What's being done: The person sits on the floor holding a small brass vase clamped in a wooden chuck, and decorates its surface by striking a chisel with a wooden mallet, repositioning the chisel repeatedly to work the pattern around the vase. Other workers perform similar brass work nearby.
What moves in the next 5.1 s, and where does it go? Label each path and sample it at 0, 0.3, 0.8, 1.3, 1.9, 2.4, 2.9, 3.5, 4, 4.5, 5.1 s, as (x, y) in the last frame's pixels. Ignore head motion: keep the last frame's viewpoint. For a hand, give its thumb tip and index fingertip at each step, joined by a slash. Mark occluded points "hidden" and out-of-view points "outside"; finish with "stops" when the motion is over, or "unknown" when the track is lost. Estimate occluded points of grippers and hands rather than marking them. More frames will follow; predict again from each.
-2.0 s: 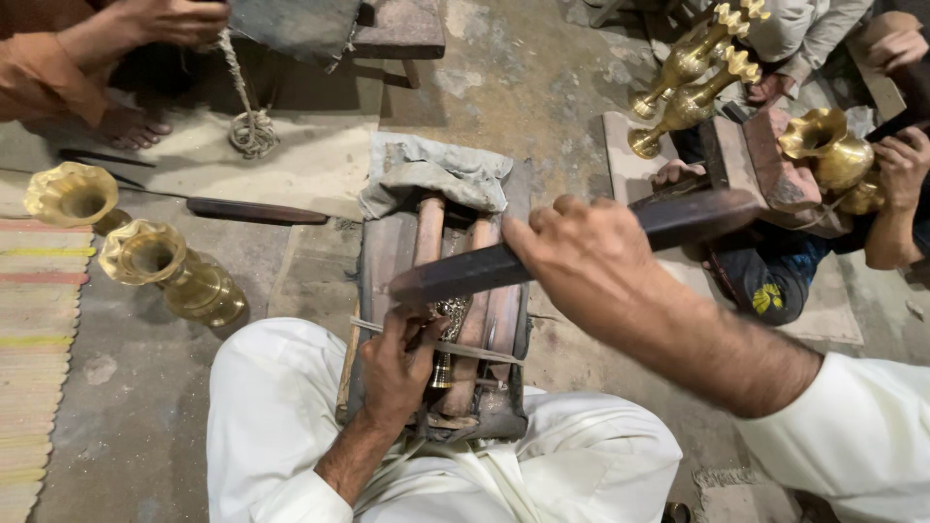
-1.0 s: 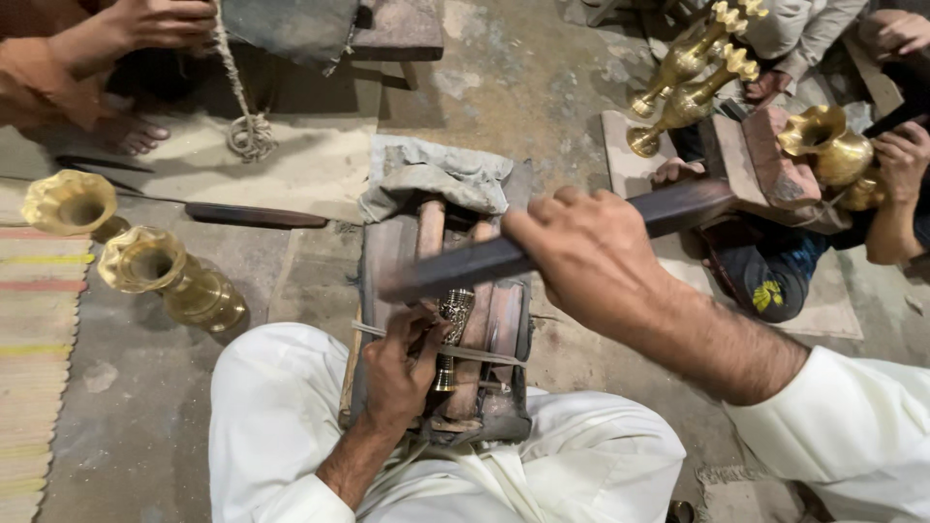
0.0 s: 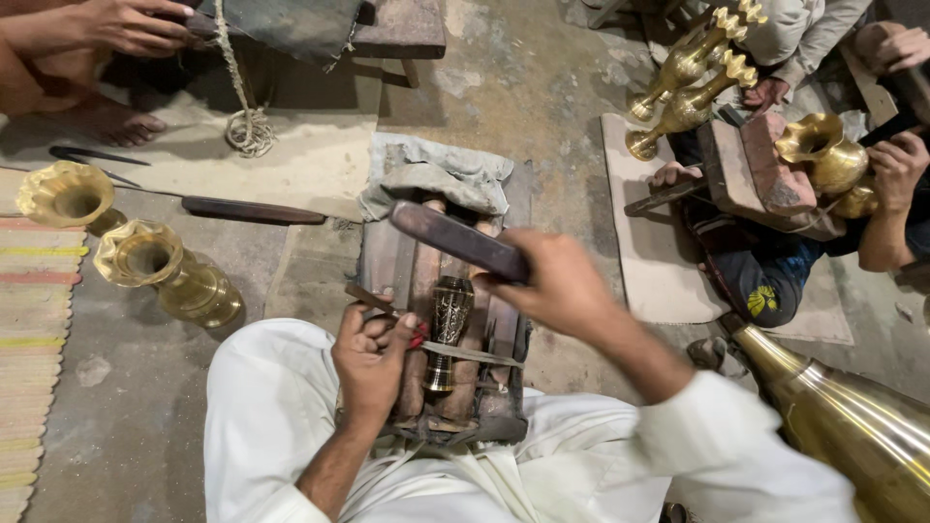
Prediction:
dark wooden mallet stick: (494, 257) (468, 276) (510, 280) (566, 290) (597, 258) (600, 250) (600, 247) (595, 226) (592, 243) stops
small metal chisel: (385, 309) (373, 313) (416, 303) (448, 305) (448, 304) (450, 301) (453, 295) stops
left hand: (409, 321)/(390, 301) (394, 329)/(381, 307) (434, 318)/(425, 287) (447, 321)/(443, 288) (452, 316)/(444, 287) stops
right hand: (483, 285)/(498, 264) (442, 301)/(465, 277) (487, 303)/(488, 291) (564, 304)/(565, 279) (601, 266)/(579, 242) (603, 258)/(584, 240) (598, 258)/(582, 234) (587, 241)/(598, 215) (594, 257)/(578, 228) (594, 251)/(581, 231) (597, 260)/(584, 234)

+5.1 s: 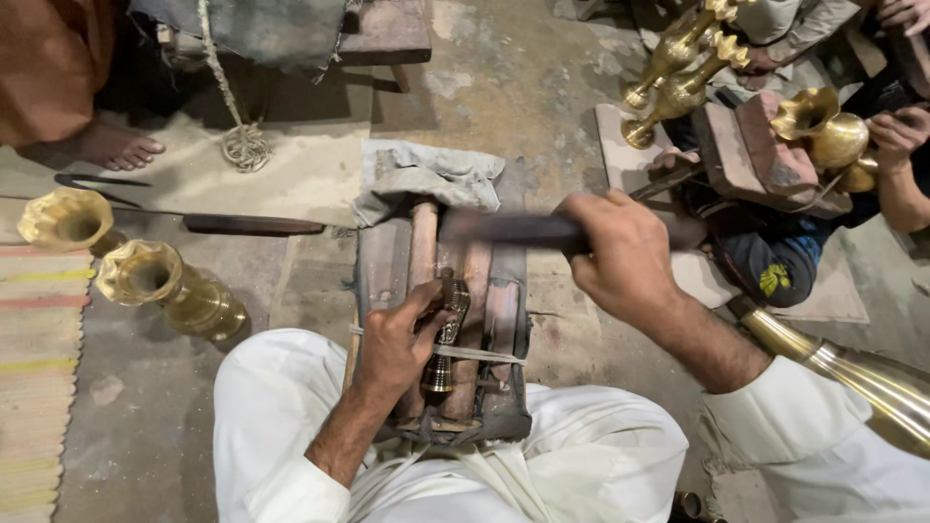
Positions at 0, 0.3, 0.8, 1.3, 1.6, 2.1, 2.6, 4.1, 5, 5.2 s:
dark wooden mallet stick: (573, 232) (573, 219) (589, 244) (489, 262) (472, 269) (547, 303) (599, 293) (610, 271) (608, 281) (610, 288)
small metal chisel: (445, 291) (443, 289) (438, 293) (378, 299) (363, 307) (466, 304) stops
left hand: (443, 314)/(438, 282) (442, 314)/(439, 282) (445, 317)/(441, 282) (400, 315)/(385, 288) (384, 326)/(372, 299) (470, 321)/(469, 288) (463, 323)/(473, 294) stops
right hand: (581, 249)/(566, 224) (576, 242)/(577, 211) (594, 254)/(572, 230) (457, 287)/(483, 272) (441, 299)/(458, 287) (525, 324)/(520, 293) (607, 307)/(594, 270) (608, 286)/(604, 252) (612, 293)/(604, 259) (617, 300)/(602, 267)

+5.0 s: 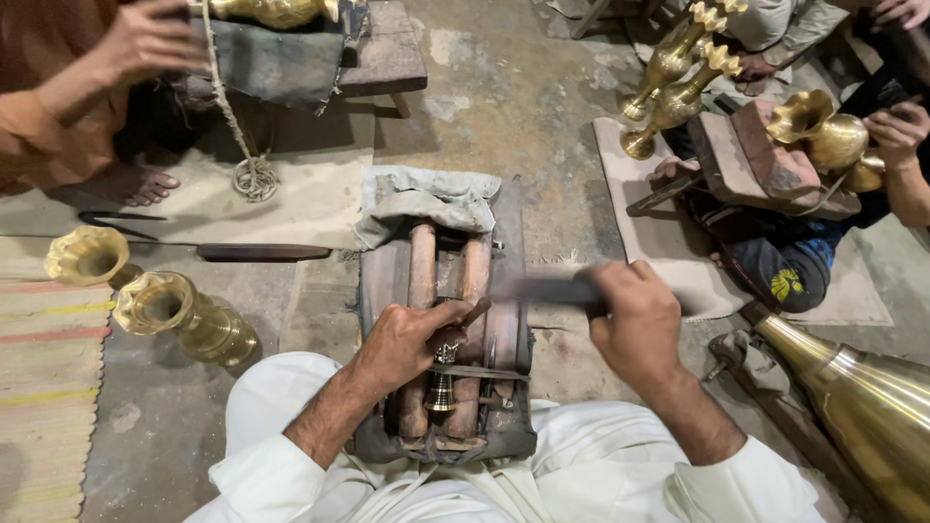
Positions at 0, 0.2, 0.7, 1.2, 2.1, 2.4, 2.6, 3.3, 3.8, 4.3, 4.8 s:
dark wooden mallet stick: (596, 295) (599, 302) (606, 279) (597, 296) (562, 313) (583, 280) (586, 281) (591, 261) (594, 290) (577, 307) (605, 302)
small metal chisel: (465, 321) (464, 323) (457, 322) (458, 322) (437, 306) (456, 308) (458, 307) (460, 306) (452, 311) (479, 313) (482, 311)
left hand: (457, 337)/(467, 305) (456, 338)/(468, 307) (449, 333)/(457, 304) (447, 332)/(463, 302) (447, 322)/(439, 297) (451, 325)/(453, 292) (454, 322)/(456, 290) (460, 325)/(460, 290) (451, 320)/(458, 290) (459, 328)/(481, 293) (466, 328)/(483, 296)
right hand: (601, 307)/(590, 274) (606, 314)/(589, 282) (584, 285)/(600, 261) (604, 308)/(583, 275) (551, 340)/(557, 320) (566, 285)/(577, 262) (598, 290)/(576, 261) (596, 286)/(578, 251) (595, 308)/(580, 273) (574, 322)/(576, 297) (603, 311)/(598, 278)

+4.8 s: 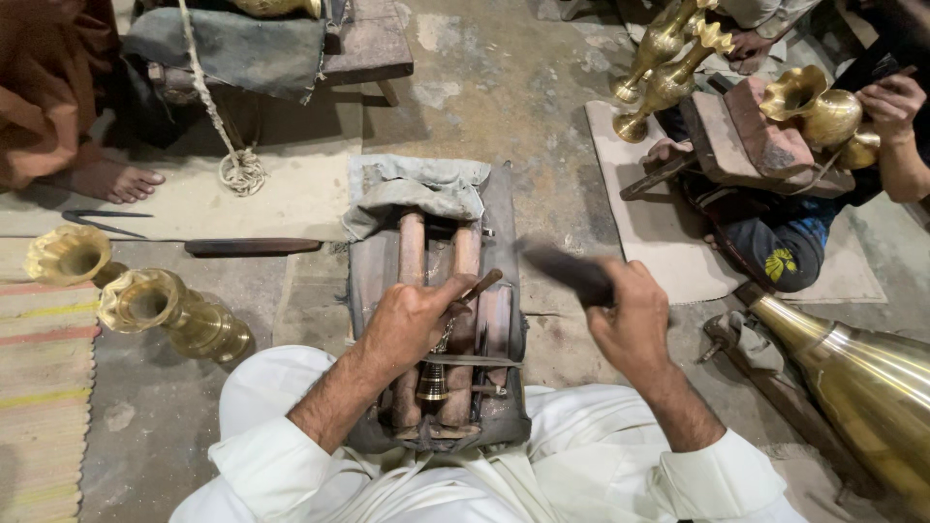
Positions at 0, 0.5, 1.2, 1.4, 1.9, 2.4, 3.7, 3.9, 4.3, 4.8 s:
dark wooden mallet stick: (594, 283) (602, 271) (619, 267) (596, 274) (598, 285) (462, 281) (582, 275) (578, 266) (589, 261) (598, 259)
small metal chisel: (469, 296) (472, 296) (464, 297) (467, 296) (462, 297) (369, 312) (451, 301) (454, 299) stops
left hand: (453, 314)/(470, 281) (451, 312)/(468, 282) (452, 308)/(465, 277) (453, 308)/(465, 275) (455, 299)/(478, 273) (386, 336)/(377, 305) (451, 315)/(455, 286) (453, 322)/(453, 289) (454, 314)/(453, 286) (457, 312)/(456, 284)
right hand: (592, 293)/(586, 259) (582, 281)/(597, 256) (587, 275)/(604, 257) (596, 288)/(593, 252) (601, 300)/(586, 266) (440, 304)/(460, 288) (584, 287)/(571, 254) (587, 285)/(566, 249) (589, 277)/(586, 240) (597, 284)/(583, 250)

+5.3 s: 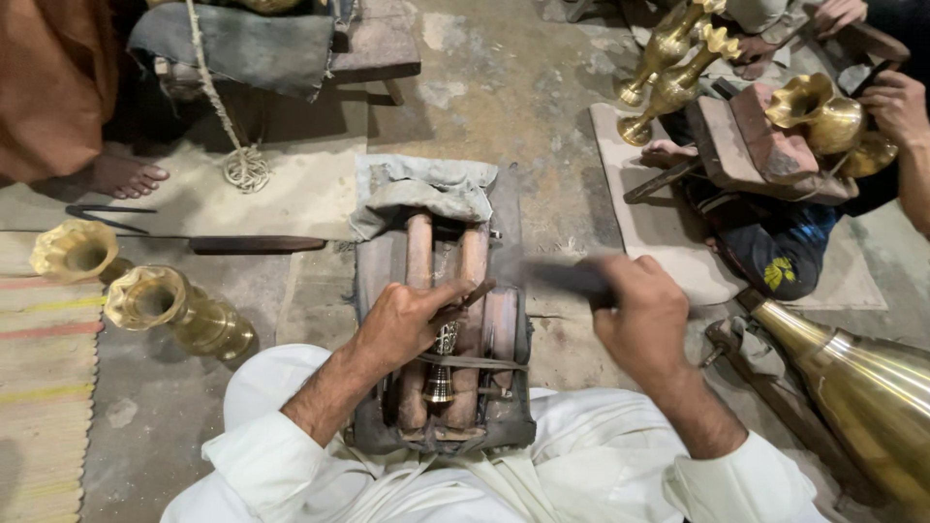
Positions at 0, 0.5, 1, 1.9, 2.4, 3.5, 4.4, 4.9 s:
dark wooden mallet stick: (602, 283) (600, 289) (610, 285) (556, 404) (588, 335) (602, 315) (552, 294) (470, 276)
small metal chisel: (465, 304) (465, 306) (467, 305) (408, 302) (472, 311) (477, 309) (411, 289) (371, 318)
left hand: (453, 314)/(468, 283) (448, 322)/(471, 284) (441, 324)/(476, 287) (420, 320)/(414, 289) (462, 329)/(479, 296) (453, 324)/(480, 296) (426, 306)/(418, 278) (391, 344)/(382, 309)
right hand: (598, 294)/(594, 266) (604, 298)/(592, 267) (611, 303)/(597, 267) (542, 387)/(532, 377) (562, 351)/(575, 339) (604, 330)/(608, 292) (522, 321)/(529, 300) (443, 308)/(444, 288)

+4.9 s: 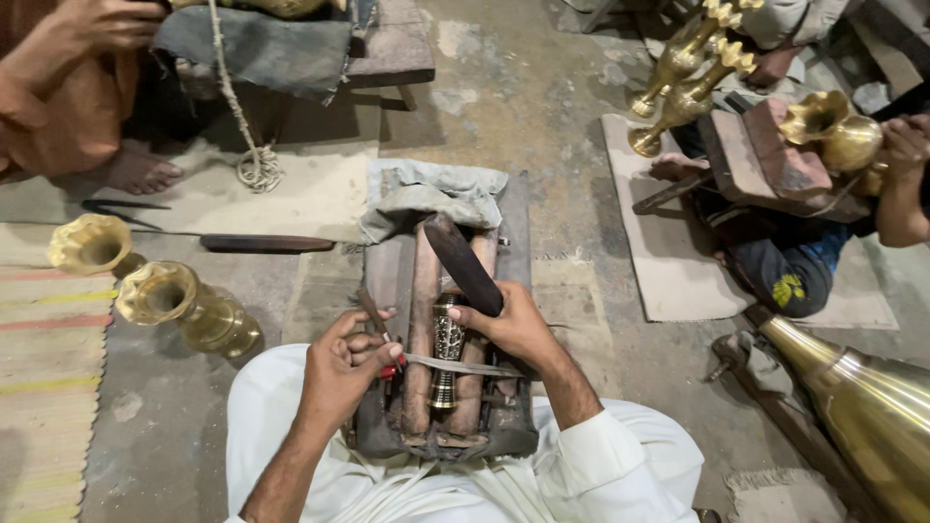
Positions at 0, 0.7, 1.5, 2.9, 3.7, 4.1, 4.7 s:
dark wooden mallet stick: (477, 283) (569, 316) (594, 282) (601, 283) (606, 274) (597, 289) (601, 276)
small metal chisel: (376, 323) (465, 314) (470, 308) (470, 311) stops
left hand: (395, 349)/(387, 313) (465, 328)/(467, 289) (469, 326)/(470, 296) (462, 324)/(471, 292) (461, 338)/(463, 303) stops
right hand: (448, 315)/(450, 295) (550, 335)/(562, 315) (605, 286)/(586, 262) (607, 290)/(595, 260) (585, 289)/(592, 264) (607, 299)/(585, 269) (587, 288)/(591, 262)

